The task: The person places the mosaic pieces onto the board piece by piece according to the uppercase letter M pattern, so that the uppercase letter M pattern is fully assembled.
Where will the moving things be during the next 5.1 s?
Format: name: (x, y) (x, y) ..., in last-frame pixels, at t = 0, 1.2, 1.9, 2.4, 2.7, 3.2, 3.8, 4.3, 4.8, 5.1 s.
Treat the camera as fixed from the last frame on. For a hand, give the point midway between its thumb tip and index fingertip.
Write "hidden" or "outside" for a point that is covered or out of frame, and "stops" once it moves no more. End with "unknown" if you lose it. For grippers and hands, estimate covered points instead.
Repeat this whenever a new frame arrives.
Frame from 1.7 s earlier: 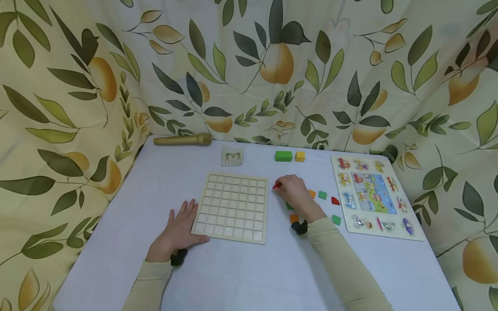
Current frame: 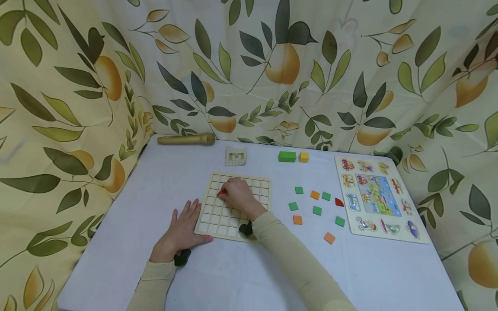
green square tile: (299, 190) (299, 190) (299, 190) (299, 190) (299, 188) (291, 186) (269, 185) (244, 190) (232, 193) (230, 194)
right hand: (230, 193) (256, 187) (308, 190) (309, 190) (309, 189) (302, 186) (278, 187) (254, 191) (242, 194) (239, 194)

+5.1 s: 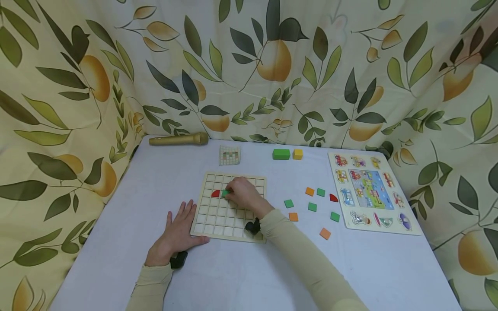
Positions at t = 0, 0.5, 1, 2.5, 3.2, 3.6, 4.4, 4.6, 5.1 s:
orange square tile: (310, 192) (310, 192) (310, 192) (310, 191) (298, 187) (274, 188) (242, 193) (237, 194) (234, 194)
right hand: (235, 193) (233, 194) (235, 193) (318, 192) (306, 188) (282, 189) (249, 194) (246, 193) (242, 195)

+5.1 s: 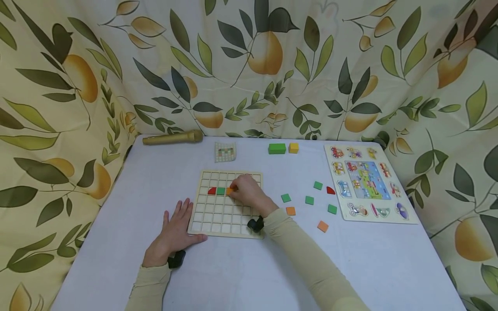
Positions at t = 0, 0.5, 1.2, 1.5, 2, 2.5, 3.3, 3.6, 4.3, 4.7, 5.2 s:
green square tile: (318, 186) (318, 186) (318, 186) (318, 186) (317, 185) (293, 180) (242, 189) (239, 191) stops
right hand: (239, 191) (239, 190) (309, 180) (324, 184) (326, 186) (301, 182) (250, 190) (248, 192) (247, 193) (257, 187) (303, 181)

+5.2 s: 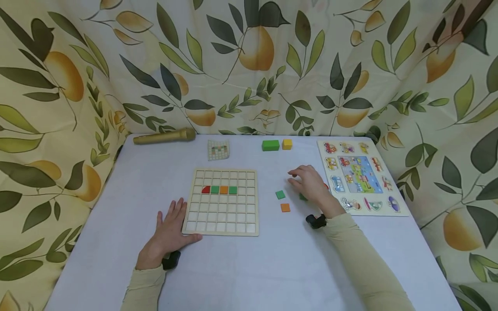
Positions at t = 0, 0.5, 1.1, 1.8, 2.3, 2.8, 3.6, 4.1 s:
red quarter-circle tile: (323, 184) (323, 183) (316, 180) (268, 184) (247, 188) (242, 189) stops
right hand: (297, 177) (329, 184) (322, 182) (273, 186) (253, 190) (248, 190) (265, 187) (288, 193)

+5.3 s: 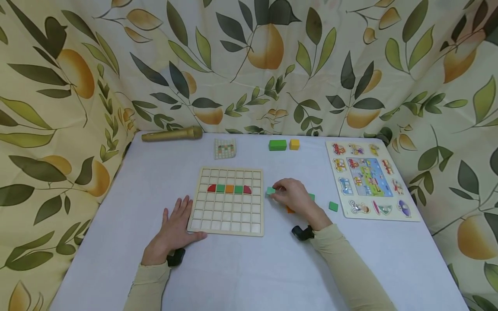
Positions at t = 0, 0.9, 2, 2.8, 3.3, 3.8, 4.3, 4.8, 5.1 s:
green square tile: (271, 191) (217, 193) (209, 196) stops
green square tile: (312, 197) (312, 197) (312, 197) (312, 197) (312, 197) (310, 198) (291, 193) (251, 191) (234, 196)
right hand: (280, 192) (227, 195) (222, 197) (288, 192) (318, 199) (317, 200) (299, 194) (259, 193) (242, 197)

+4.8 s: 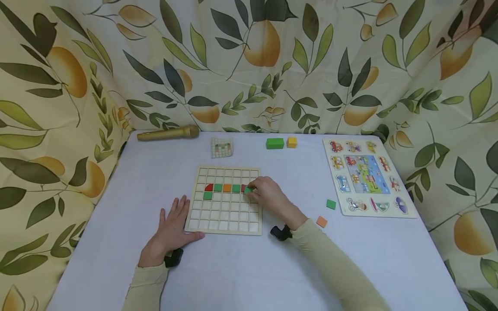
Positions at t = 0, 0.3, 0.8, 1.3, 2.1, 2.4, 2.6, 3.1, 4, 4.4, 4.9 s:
green square tile: (248, 190) (231, 196) (225, 196) stops
green square tile: (331, 204) (331, 204) (331, 204) (331, 204) (331, 204) (331, 204) (331, 204) (313, 195) (247, 198) stops
right hand: (256, 192) (240, 196) (235, 196) (242, 195) (328, 196) (339, 205) (339, 205) (320, 197) (256, 199) (253, 198) (262, 198)

